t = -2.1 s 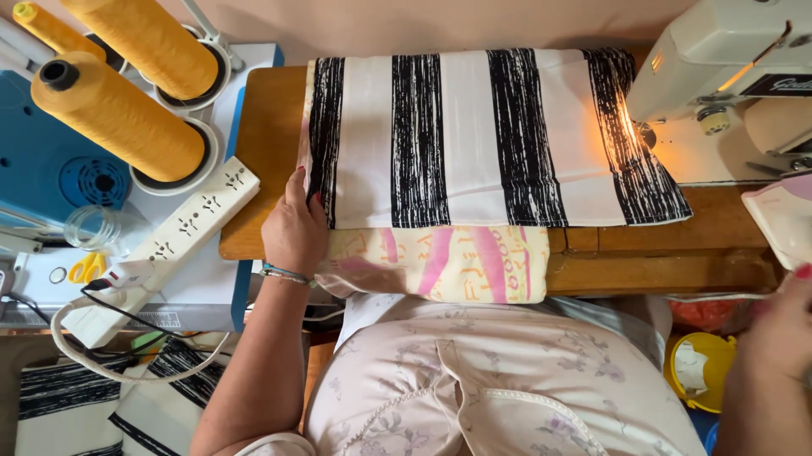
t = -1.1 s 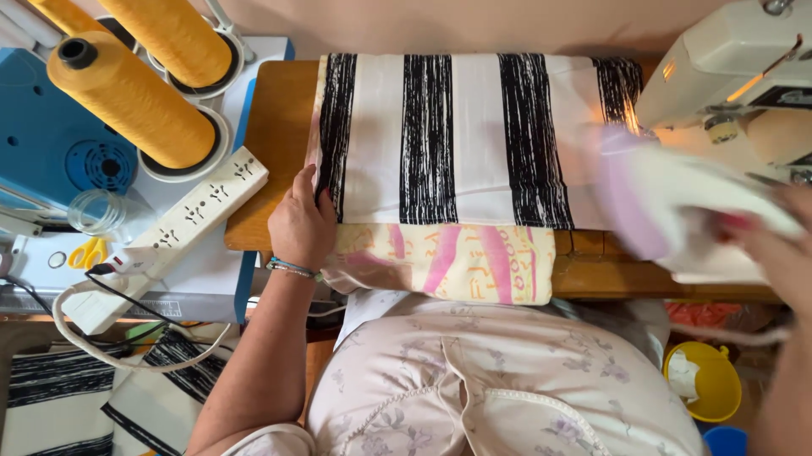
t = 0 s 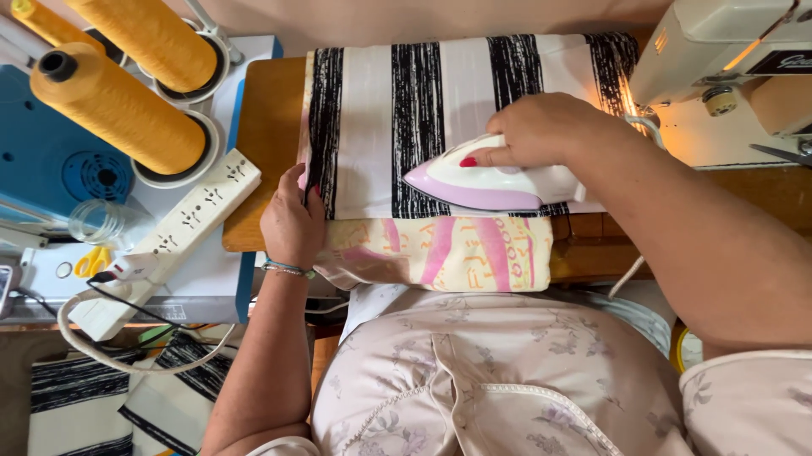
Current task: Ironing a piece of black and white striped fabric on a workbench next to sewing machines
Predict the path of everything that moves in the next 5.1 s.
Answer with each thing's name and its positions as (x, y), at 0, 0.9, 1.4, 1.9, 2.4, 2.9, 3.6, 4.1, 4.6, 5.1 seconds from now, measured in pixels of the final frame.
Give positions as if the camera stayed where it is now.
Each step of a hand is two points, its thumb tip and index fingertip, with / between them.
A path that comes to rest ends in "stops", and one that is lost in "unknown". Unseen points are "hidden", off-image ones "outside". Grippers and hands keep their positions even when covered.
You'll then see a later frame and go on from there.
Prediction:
white and lilac iron: (492, 180) (445, 195) (398, 198) (352, 203) (348, 204) (415, 194) (522, 187) (448, 191) (390, 190) (364, 174)
left hand: (314, 192)/(301, 168) (307, 190)/(293, 166) (281, 208)/(258, 180) (236, 246)/(240, 238) (227, 247)/(233, 239) (231, 245)/(234, 240) (233, 247)/(238, 243) (229, 247)/(234, 241) (268, 247)/(259, 232) (333, 253)/(311, 226)
right hand: (469, 162)/(505, 155) (420, 182)/(459, 164) (364, 186)/(405, 169) (311, 194)/(352, 173) (304, 197)/(344, 179) (385, 187)/(419, 174) (502, 177)/(538, 165) (419, 183)/(458, 167) (351, 180)/(391, 163) (313, 159)/(359, 143)

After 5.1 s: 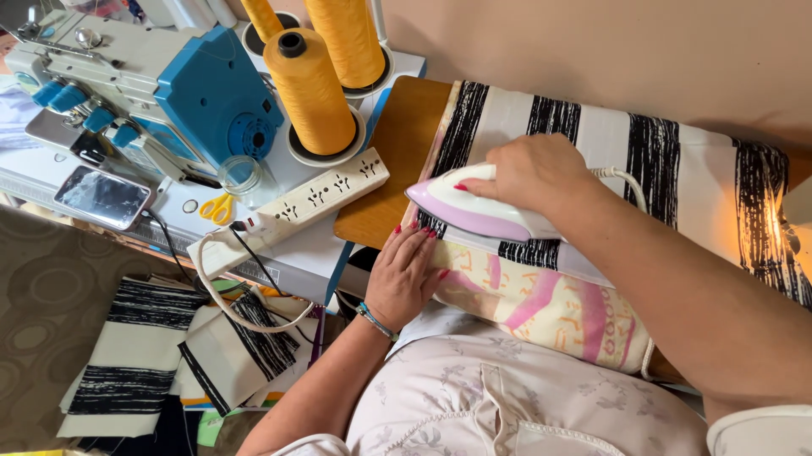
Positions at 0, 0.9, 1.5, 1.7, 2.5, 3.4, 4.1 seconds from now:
white and lilac iron: (485, 205) (494, 140) (469, 212) (475, 227) (607, 241) (500, 216) (514, 106)
left hand: (445, 270)/(434, 239) (445, 267)/(436, 234) (416, 261)/(407, 249) (370, 226)/(364, 243) (351, 223)/(350, 248) (361, 225)/(359, 253) (361, 223)/(354, 250)
right hand: (463, 181)/(500, 178) (467, 103)/(508, 119) (448, 195)/(474, 189) (453, 213)/(478, 204) (594, 227)/(626, 221) (490, 200)/(525, 193) (494, 61)/(535, 74)

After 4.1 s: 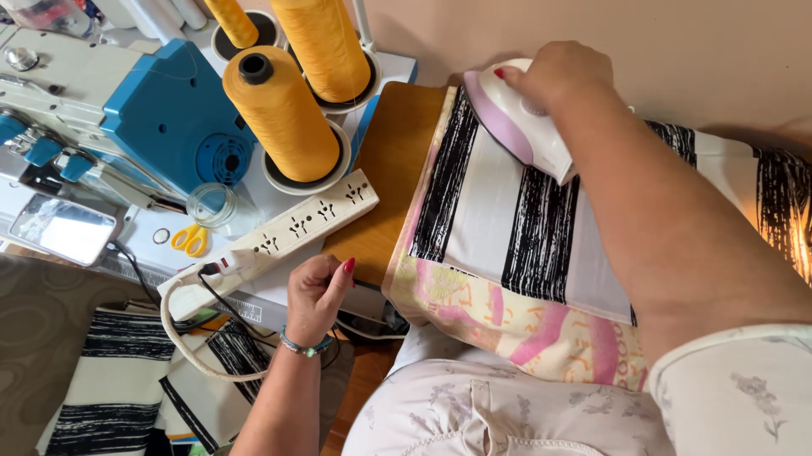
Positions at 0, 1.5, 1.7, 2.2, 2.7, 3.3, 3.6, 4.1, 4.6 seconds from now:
white and lilac iron: (520, 120) (679, 355) (621, 332) (478, 282) (462, 274) (625, 324) (687, 344) outside outside
left hand: (352, 263)/(345, 291) (344, 260)/(347, 285) (344, 262)/(342, 289) (341, 264)/(339, 292) (343, 263)/(340, 290) (346, 255)/(347, 276) (342, 255)/(330, 288) (363, 267)/(358, 302) (521, 316)/(538, 298)
right hand: (497, 70)/(544, 84) (655, 328)/(688, 317) (596, 306)/(639, 294) (454, 258)/(501, 251) (432, 256)/(481, 242) (597, 296)/(622, 279) (656, 325)/(706, 314) outside outside

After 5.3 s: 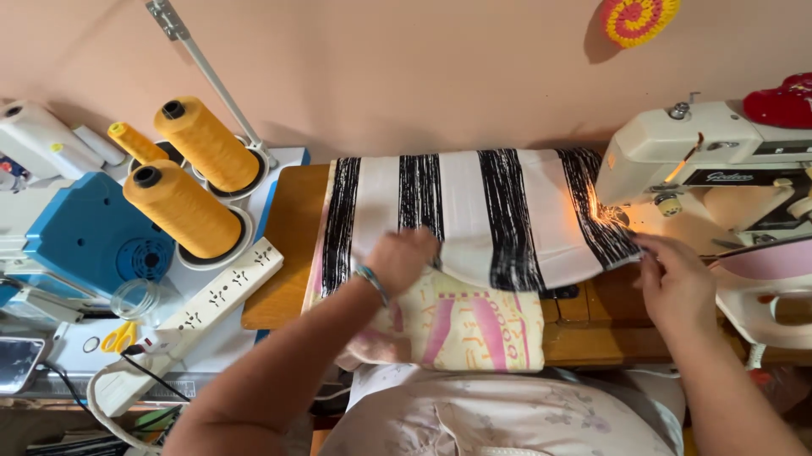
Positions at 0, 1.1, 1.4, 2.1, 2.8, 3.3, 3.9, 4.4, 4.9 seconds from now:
black and white striped fabric: (467, 218) (394, 77) (418, 75) (409, 119) (412, 257) (419, 260) (434, 263) (428, 262) (411, 248)
left hand: (420, 253)/(427, 253) (250, 51)/(255, 50) (259, 43)/(272, 34) (271, 87)/(278, 85) (279, 344)/(284, 338) (355, 194)/(346, 197) (323, 164)/(319, 174) (310, 153)/(307, 160) (376, 343)/(394, 298)
right hand: (651, 257)/(637, 240) (551, 1)/(555, 7) outside (550, 82)/(539, 84) (549, 344)/(534, 333) (516, 211)/(513, 204) (499, 161)/(501, 156) (493, 159)/(490, 154) (514, 247)/(518, 219)

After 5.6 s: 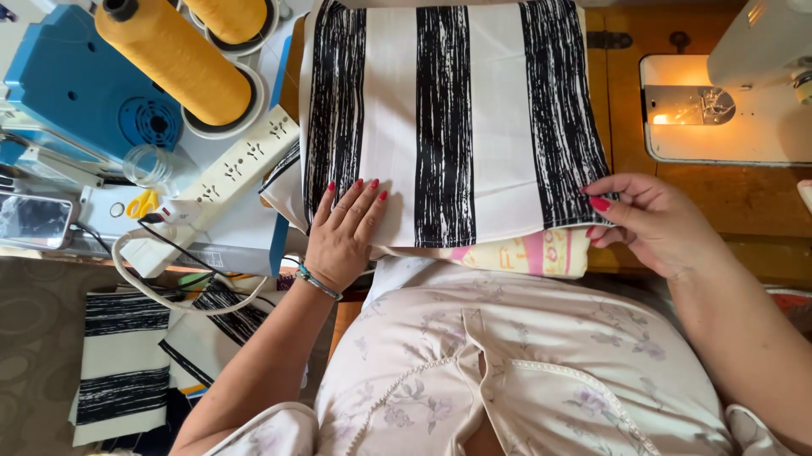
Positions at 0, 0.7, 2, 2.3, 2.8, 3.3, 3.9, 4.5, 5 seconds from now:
white and lilac iron: (807, 194) (807, 194) (722, 155) (532, 203) (495, 196) (493, 201) (471, 75) (468, 1) (490, 121)
black and white striped fabric: (447, 129) (439, 116) (431, 122) stops
left hand: (370, 225)/(384, 192) (333, 195)/(351, 174) (404, 234)/(402, 187) (384, 229)/(378, 184) (365, 240)/(354, 191) (354, 181)/(362, 138) (385, 162)/(391, 123) (383, 158)/(389, 115) (384, 163)/(382, 121)
right hand: (600, 209)/(590, 192) (574, 228)/(568, 209) (783, 213)/(771, 172) (548, 203)/(567, 185) (485, 187)/(517, 174) (487, 193)/(519, 177) (440, 49)/(481, 34) outside (464, 119)/(499, 111)

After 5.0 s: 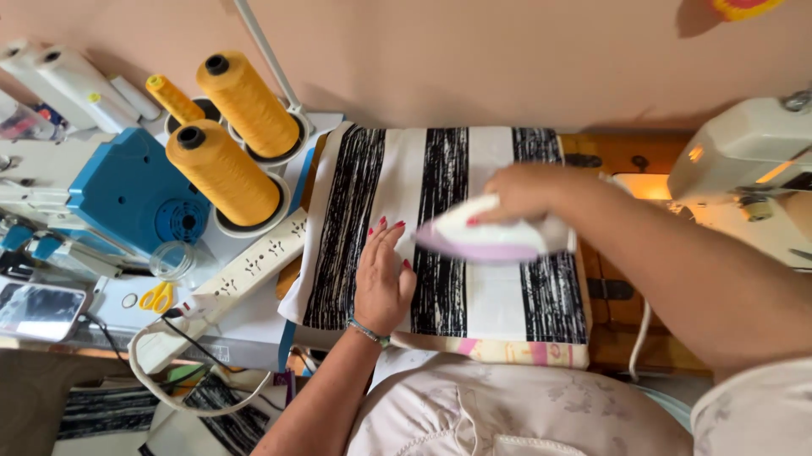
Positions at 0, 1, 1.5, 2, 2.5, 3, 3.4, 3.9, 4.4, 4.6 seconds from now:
white and lilac iron: (495, 232) (508, 149) (510, 125) (510, 132) (515, 180) (502, 303) (501, 252) (492, 244) (497, 143) (474, 131)
left hand: (403, 265)/(403, 230) (406, 259)/(409, 226) (414, 259)/(412, 225) (415, 258)/(411, 224) (413, 258)/(407, 222) (404, 256)/(396, 227) (399, 255)/(395, 230) (393, 254)/(392, 228) (399, 247)/(396, 224) (402, 244)/(397, 221)
right hand: (475, 232)/(502, 223) (485, 130)/(517, 129) (491, 107)/(496, 94) (487, 114)/(505, 103) (489, 166)/(517, 159) (496, 298)/(518, 284) (482, 243)/(511, 225) (474, 238)/(503, 219) (474, 123)/(513, 123) (451, 113)/(484, 98)

